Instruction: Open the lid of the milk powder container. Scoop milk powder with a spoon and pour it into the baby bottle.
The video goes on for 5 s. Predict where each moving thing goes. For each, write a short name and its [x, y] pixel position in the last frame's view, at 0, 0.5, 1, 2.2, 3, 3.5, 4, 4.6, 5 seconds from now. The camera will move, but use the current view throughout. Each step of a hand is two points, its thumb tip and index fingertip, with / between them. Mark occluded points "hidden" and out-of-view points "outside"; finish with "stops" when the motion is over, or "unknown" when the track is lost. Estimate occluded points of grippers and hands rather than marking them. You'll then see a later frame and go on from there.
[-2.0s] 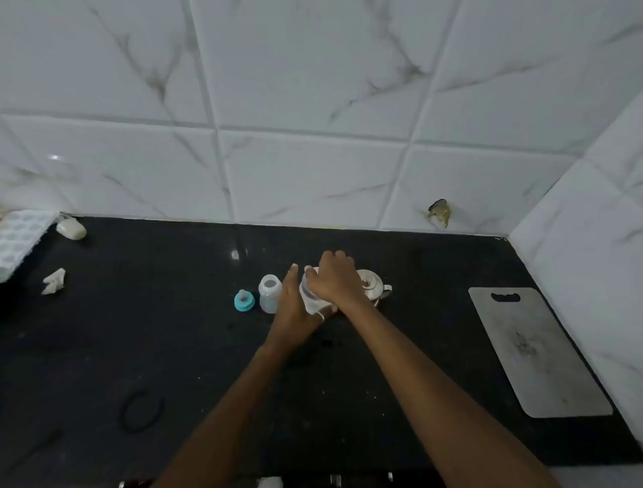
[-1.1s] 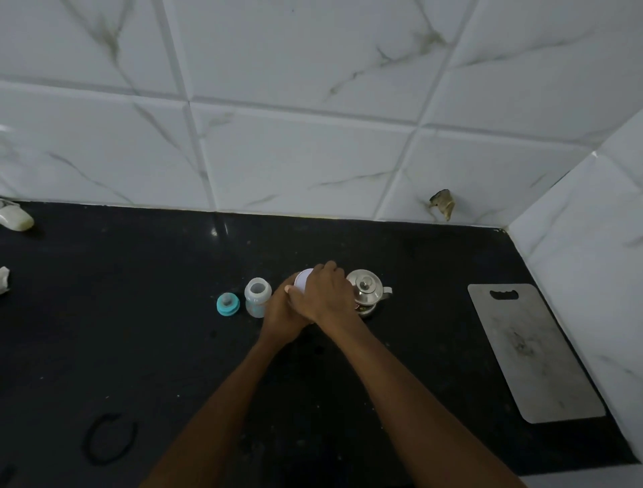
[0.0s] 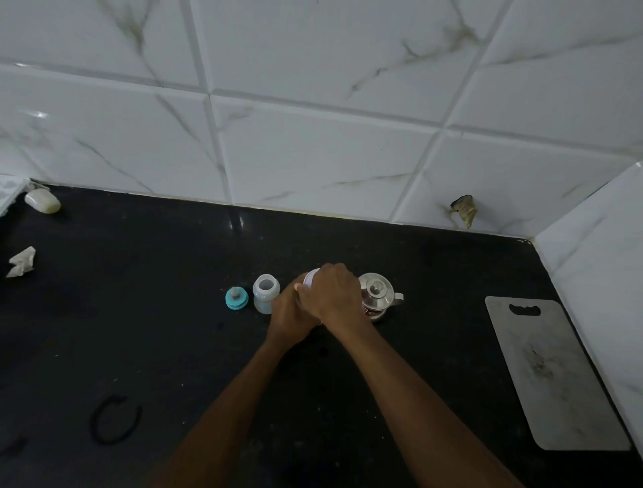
clear milk powder jar: hidden hidden hidden [321, 296] [323, 294] [319, 294] [321, 290] [327, 292] [338, 293]
round lavender jar lid: [312, 279] [312, 279] [313, 278] [343, 320] [351, 344] [357, 351] stops
small pale green scoop: hidden hidden hidden [327, 290] [327, 290] [326, 285] [332, 286] [339, 288] [344, 289]
left hand: [319, 309]/[313, 287] [325, 308]/[315, 284] [326, 307]/[317, 284] [338, 313]/[325, 277] [341, 315]/[326, 276] [334, 313]/[317, 278] [336, 313]/[316, 262] [333, 318]/[318, 264] [339, 320]/[330, 264]
right hand: [299, 281]/[328, 269] [297, 277]/[337, 261] [299, 275]/[336, 258] [333, 338]/[355, 298] [337, 354]/[364, 326] [339, 291]/[335, 275] [340, 286]/[332, 276] [355, 302]/[348, 295] [364, 323]/[353, 311]

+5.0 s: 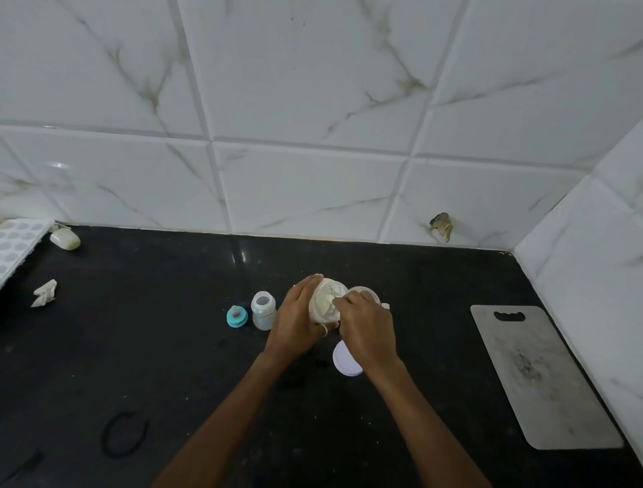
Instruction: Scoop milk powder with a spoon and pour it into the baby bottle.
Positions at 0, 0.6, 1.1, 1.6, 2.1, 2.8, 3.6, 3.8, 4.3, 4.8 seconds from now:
clear milk powder jar: [325, 302] [325, 302] [320, 299] [322, 298] [326, 298] [318, 299] [313, 304] [312, 309] stops
small pale green scoop: [332, 299] [329, 297] [326, 296] [327, 296] [330, 295] [333, 293] [328, 293] [324, 284] [306, 285] [310, 232]
clear baby bottle: [263, 310] [263, 310] [263, 310] [263, 310] [263, 310] [263, 310] [263, 310] [263, 310] [267, 306] [271, 255]
left hand: [328, 328]/[317, 277] [324, 330]/[322, 278] [335, 322]/[309, 277] [331, 321]/[309, 275] [326, 327]/[320, 276] [335, 318]/[316, 286] [336, 320]/[288, 287] [313, 304]/[274, 279] [283, 316]/[257, 294] [288, 265]/[270, 241]
right hand: [350, 328]/[340, 317] [337, 308]/[326, 309] [346, 298]/[340, 292] [344, 296]/[337, 291] [336, 301]/[325, 297] [356, 296]/[350, 290] [350, 297]/[344, 291] [347, 291]/[343, 282] [328, 296]/[322, 286] [337, 236]/[337, 231]

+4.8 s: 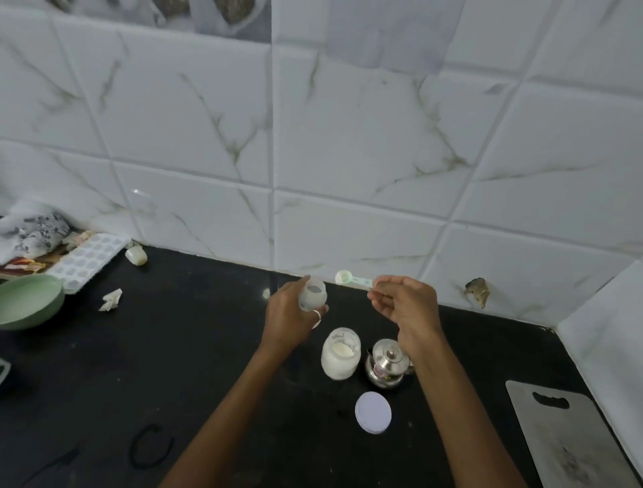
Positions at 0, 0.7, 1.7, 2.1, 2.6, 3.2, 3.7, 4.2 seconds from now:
small pale green scoop: [352, 280] [349, 243] [344, 244] [339, 246] [344, 241] [376, 278] [347, 344] hidden
clear baby bottle: [312, 296] [329, 277] [330, 270] [329, 270] [330, 268] [329, 285] [316, 307] [310, 313]
left hand: [327, 307]/[314, 283] [347, 279]/[330, 255] [348, 272]/[331, 242] [346, 270]/[327, 241] [347, 269]/[329, 244] [345, 289]/[332, 264] [330, 312]/[319, 290] [324, 319]/[310, 295]
right hand: [376, 287]/[376, 283] [382, 243]/[381, 240] [375, 249]/[367, 246] [368, 253]/[362, 244] [373, 248]/[367, 242] [396, 294]/[395, 290] [365, 337]/[358, 336] [347, 343]/[346, 340]

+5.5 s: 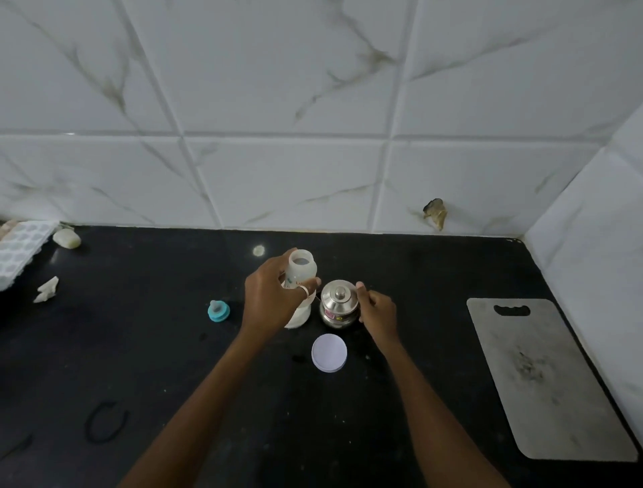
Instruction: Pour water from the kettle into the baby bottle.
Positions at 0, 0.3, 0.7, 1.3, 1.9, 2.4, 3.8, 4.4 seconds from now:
clear baby bottle: [300, 275] [292, 278] [279, 242] [238, 163] [222, 171] [227, 168] stops
small steel kettle: [340, 304] [341, 303] [334, 248] [276, 107] [245, 121] [199, 87] [222, 108] [210, 102]
left hand: [318, 281]/[302, 254] [309, 285]/[295, 258] [300, 249]/[284, 222] [258, 163]/[234, 123] [241, 170]/[219, 131] [246, 168]/[220, 130] [251, 181]/[230, 136] [248, 181]/[226, 134]
right hand: [360, 285]/[364, 315] [359, 284]/[359, 310] [358, 214]/[350, 242] [343, 57]/[354, 86] [315, 67]/[324, 90] [253, 25]/[292, 59] [264, 72]/[285, 55] [253, 63]/[275, 47]

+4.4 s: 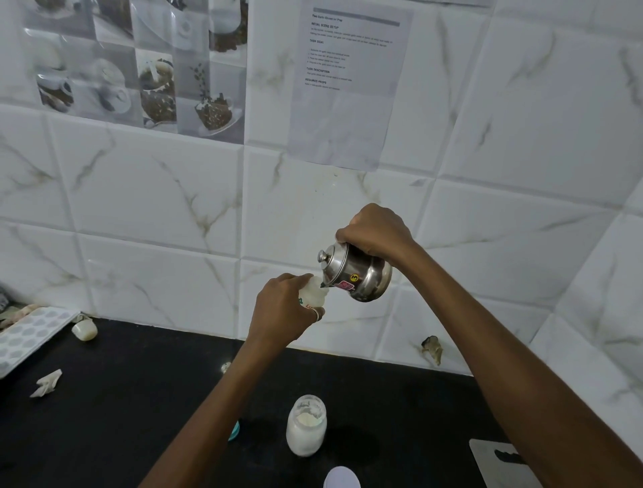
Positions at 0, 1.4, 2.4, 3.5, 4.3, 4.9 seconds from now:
clear baby bottle: [311, 296] [312, 296] [311, 293] [310, 300] [339, 350] [335, 391]
small steel kettle: [357, 272] [357, 258] [357, 252] [356, 282] [392, 366] [369, 425]
left hand: [323, 307]/[311, 273] [323, 307]/[307, 272] [323, 303]/[306, 270] [328, 306]/[308, 281] [357, 359]/[339, 332] [351, 401]/[333, 374]
right hand: [347, 240]/[366, 238] [346, 227]/[365, 222] [342, 221]/[362, 217] [361, 248]/[373, 255] [408, 345]/[410, 355] [383, 406]/[383, 430]

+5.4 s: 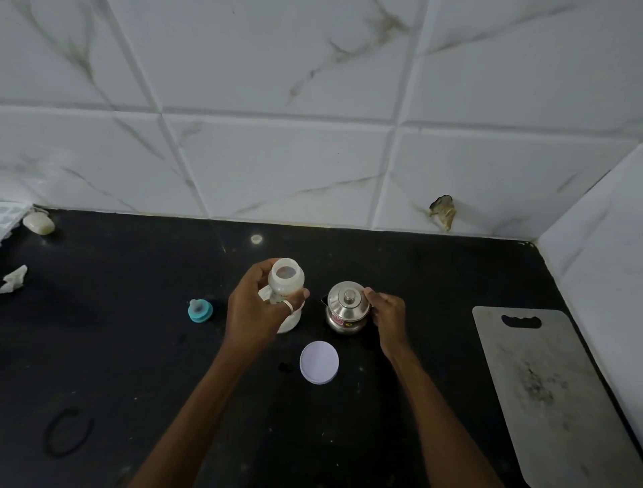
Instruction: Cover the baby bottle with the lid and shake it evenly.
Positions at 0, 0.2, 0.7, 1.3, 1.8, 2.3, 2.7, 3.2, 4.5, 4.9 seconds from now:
clear baby bottle: [285, 283] [285, 286] [284, 288] [179, 297] [117, 283] [136, 287] [134, 280] [147, 163] [151, 90] [150, 97]
teal bottle cap with nipple: [200, 310] [200, 310] [200, 310] [197, 310] [194, 311] [208, 311] [206, 309] [204, 127] outside outside
left hand: [306, 295]/[284, 264] [306, 298]/[285, 267] [307, 302]/[286, 268] [204, 307]/[181, 276] [138, 296]/[121, 265] [151, 299]/[139, 270] [152, 291]/[138, 263] [167, 168]/[149, 136] [167, 57]/[165, 25] [163, 64]/[163, 36]
right hand: [365, 291]/[363, 312] [363, 292]/[371, 313] [383, 282]/[384, 296] [261, 260]/[269, 276] [180, 307]/[200, 282] [193, 319]/[203, 293] [192, 317]/[197, 296] [179, 143]/[189, 98] outside outside

